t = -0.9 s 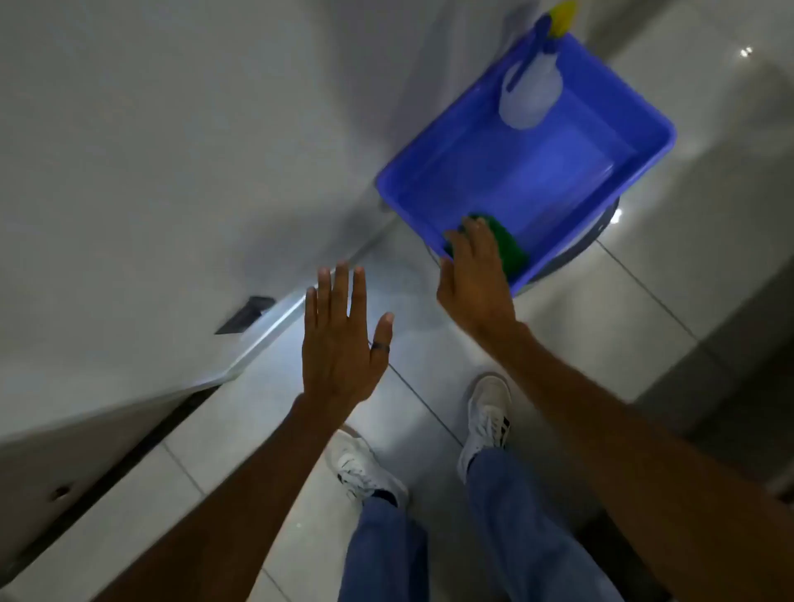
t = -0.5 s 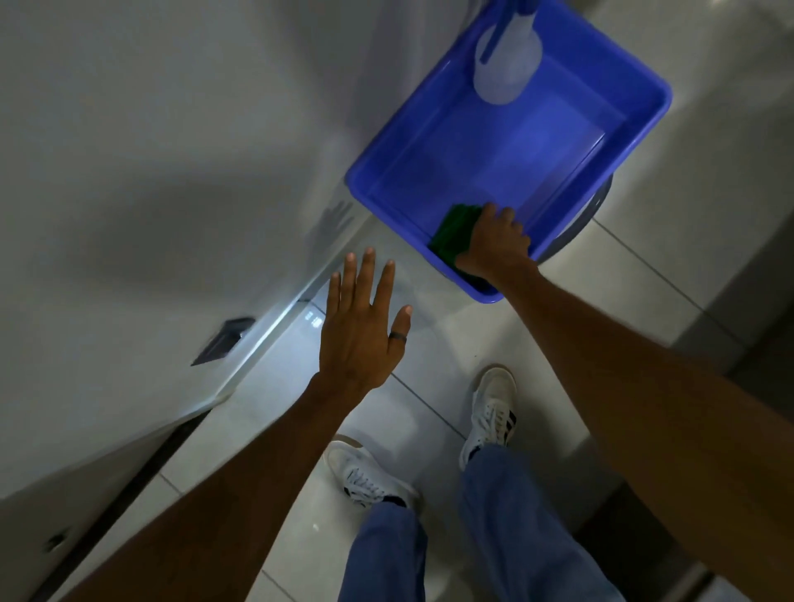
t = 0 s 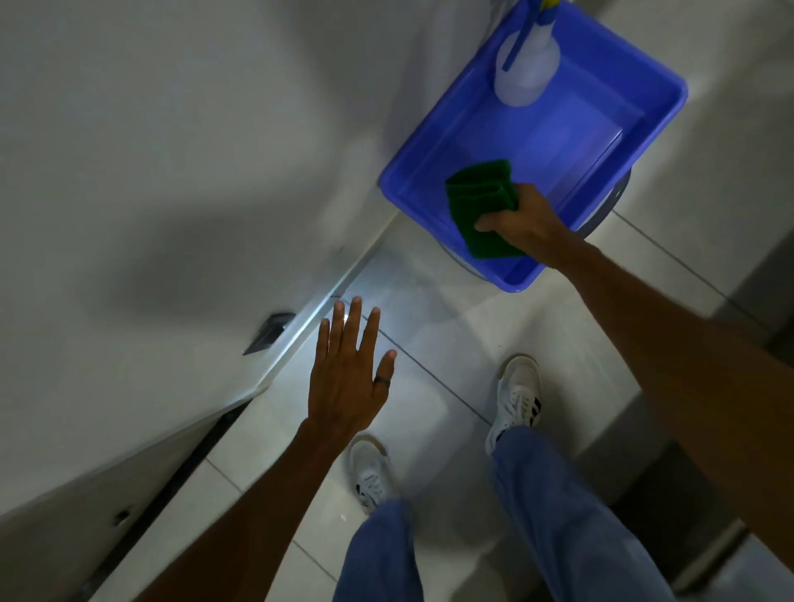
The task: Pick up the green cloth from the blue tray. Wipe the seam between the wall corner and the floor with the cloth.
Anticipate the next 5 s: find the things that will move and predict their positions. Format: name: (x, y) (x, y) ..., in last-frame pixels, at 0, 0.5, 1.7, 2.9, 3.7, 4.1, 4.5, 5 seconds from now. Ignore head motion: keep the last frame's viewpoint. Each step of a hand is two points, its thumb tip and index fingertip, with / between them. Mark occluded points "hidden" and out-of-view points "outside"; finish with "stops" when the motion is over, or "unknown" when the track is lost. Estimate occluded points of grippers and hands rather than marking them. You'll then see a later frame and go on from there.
green cloth: (484, 209) (374, 361) (391, 246) (344, 306) (345, 302) (288, 374) (333, 315) (335, 315)
left hand: (390, 351)/(370, 308) (305, 429)/(301, 383) (345, 280)/(365, 254) (333, 290)/(351, 260) (325, 296)/(346, 270) (325, 303)/(344, 270) (326, 297)/(346, 269) (327, 294)/(347, 267)
right hand: (479, 226)/(480, 206) (370, 364)/(373, 344) (381, 239)/(387, 231) (335, 300)/(343, 289) (335, 295)/(347, 284) (274, 379)/(292, 357) (319, 316)/(336, 300) (322, 318)/(337, 300)

